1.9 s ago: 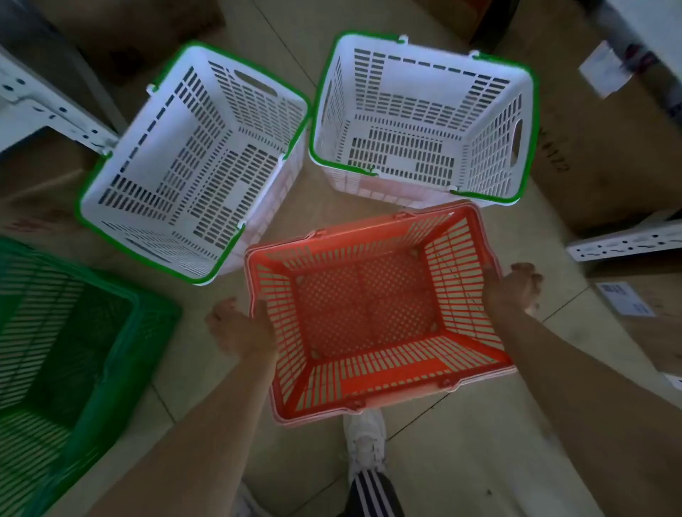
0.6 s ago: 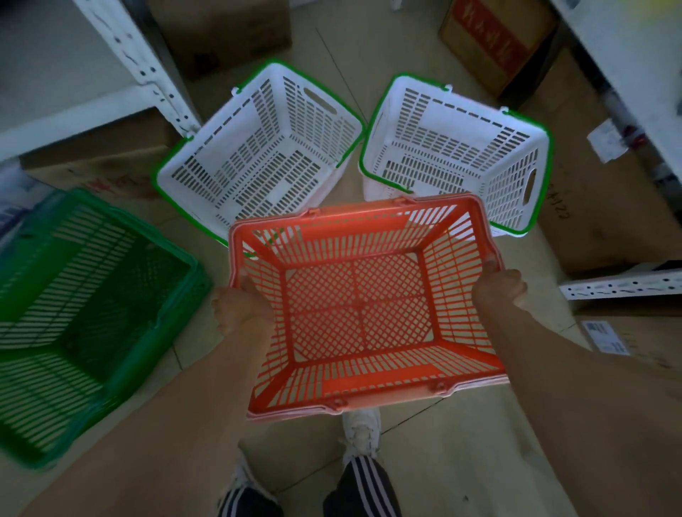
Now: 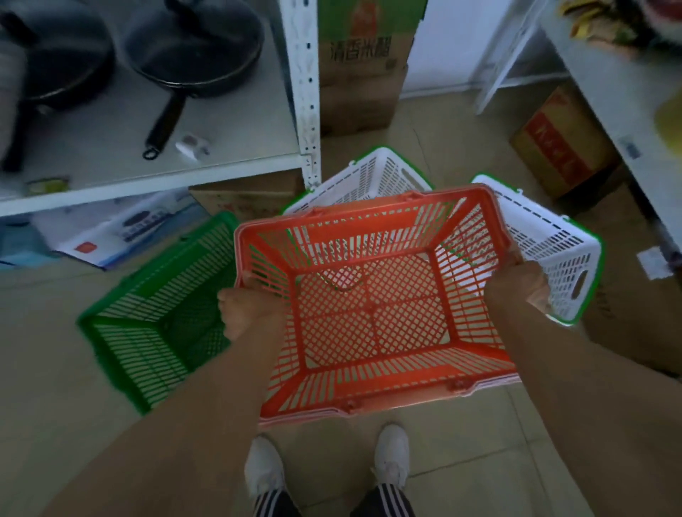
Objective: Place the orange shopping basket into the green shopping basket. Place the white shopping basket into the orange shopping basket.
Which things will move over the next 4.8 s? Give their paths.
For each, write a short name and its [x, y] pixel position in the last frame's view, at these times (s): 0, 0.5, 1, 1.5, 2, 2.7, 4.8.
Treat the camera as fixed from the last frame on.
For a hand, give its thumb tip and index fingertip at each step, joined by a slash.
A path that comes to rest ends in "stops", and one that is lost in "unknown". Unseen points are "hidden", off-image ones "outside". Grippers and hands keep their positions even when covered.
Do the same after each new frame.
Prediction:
orange shopping basket: [371, 304] [247, 286] [168, 306] [184, 316] [200, 316] stops
white basket with green handles: [362, 183] [362, 183] [362, 183] [362, 183] [362, 183] [362, 183] [362, 223]
left hand: [242, 274]/[231, 295] [71, 305]/[87, 327] outside/[0, 387] [43, 360]/[68, 376] [82, 358]/[84, 370] [114, 315]/[130, 325] [301, 246]/[302, 259]
right hand: [522, 244]/[528, 270] [356, 187]/[371, 204] [233, 187]/[253, 203] [248, 226]/[258, 239] [250, 247]/[269, 235] [247, 238]/[261, 249] [411, 167]/[420, 176]

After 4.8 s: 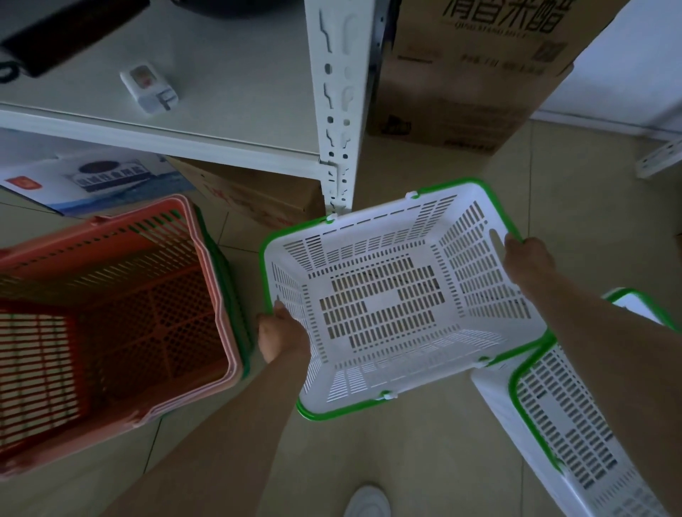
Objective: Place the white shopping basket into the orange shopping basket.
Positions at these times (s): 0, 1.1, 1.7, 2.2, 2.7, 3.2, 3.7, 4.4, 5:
orange shopping basket: [117, 330] [117, 330] [117, 330] [117, 330] [117, 330] [117, 330] [168, 442] [266, 440] [268, 434]
white basket with green handles: [389, 301] [369, 338] [103, 336] [55, 345] [117, 337] [137, 337] [163, 338] [267, 336] [268, 348]
left hand: [274, 304]/[274, 318] outside/[66, 382] outside outside outside outside outside [43, 320]/[70, 307] [150, 292]/[145, 276]
right hand: [510, 237]/[518, 255] outside [254, 50]/[339, 186] [89, 181]/[169, 221] [174, 238]/[206, 257] [200, 273]/[223, 268] [241, 297]/[259, 290] [373, 365]/[386, 367] [372, 330]/[386, 326]

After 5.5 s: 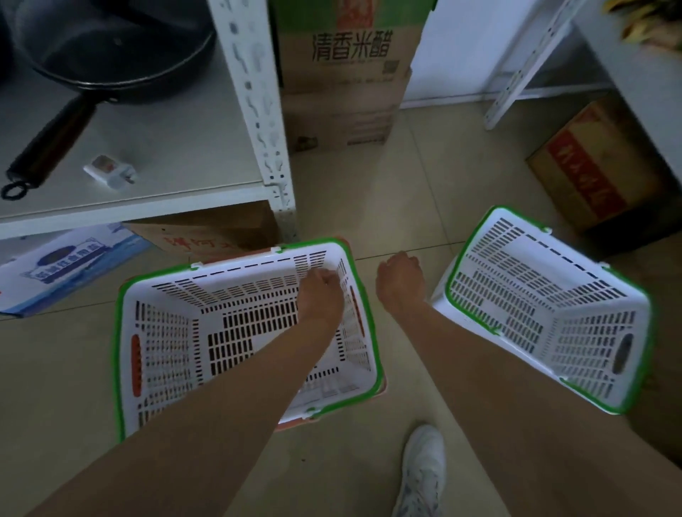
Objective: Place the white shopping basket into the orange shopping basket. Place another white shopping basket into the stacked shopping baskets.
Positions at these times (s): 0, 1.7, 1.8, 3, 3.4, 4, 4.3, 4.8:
white basket with green handles: [543, 309] [547, 300] [544, 300] hidden hidden [233, 324] [199, 346] [232, 340]
left hand: [327, 274]/[329, 274] [488, 259]/[470, 232] [481, 255]/[461, 233] unknown
right hand: [390, 262]/[393, 265] [626, 341]/[660, 347] [624, 343]/[656, 350] unknown

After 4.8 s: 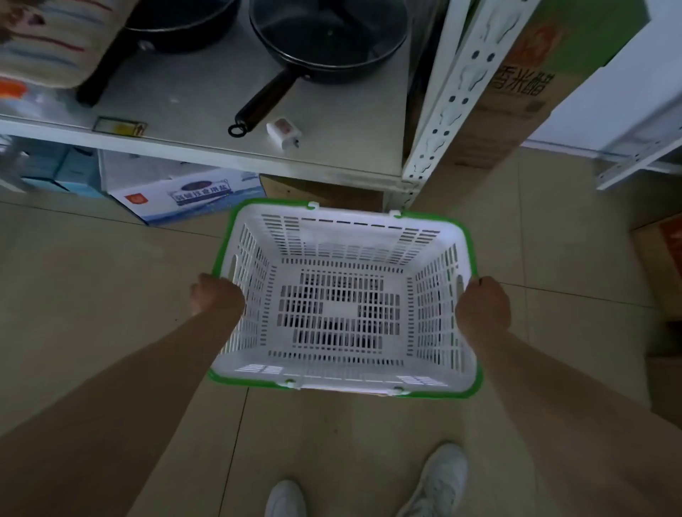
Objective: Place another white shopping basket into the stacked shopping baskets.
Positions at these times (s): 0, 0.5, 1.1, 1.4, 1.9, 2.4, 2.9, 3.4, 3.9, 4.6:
orange shopping basket: [336, 387] [336, 387] [336, 387] [336, 387] [337, 392] [356, 395] [428, 397] [531, 362] [540, 286] [507, 262]
white basket with green handles: [343, 302] [345, 309] [342, 311] [342, 311] [342, 309] [361, 313] [437, 313] [536, 278] [553, 213] [517, 196]
left hand: [217, 283]/[206, 286] [245, 305]/[222, 294] [293, 317]/[281, 308] [260, 320]/[233, 307] [251, 304]/[239, 316] [270, 312]/[254, 327] [349, 303]/[337, 317] [447, 262]/[436, 278] [471, 175]/[462, 211] [455, 158]/[440, 196]
right hand: [481, 280]/[476, 292] [450, 302]/[457, 304] [384, 314]/[386, 317] [404, 306]/[408, 307] [439, 308]/[457, 322] [452, 304]/[462, 322] [533, 311]/[546, 331] [638, 275]/[643, 301] [640, 218]/[638, 237] [594, 200]/[596, 217]

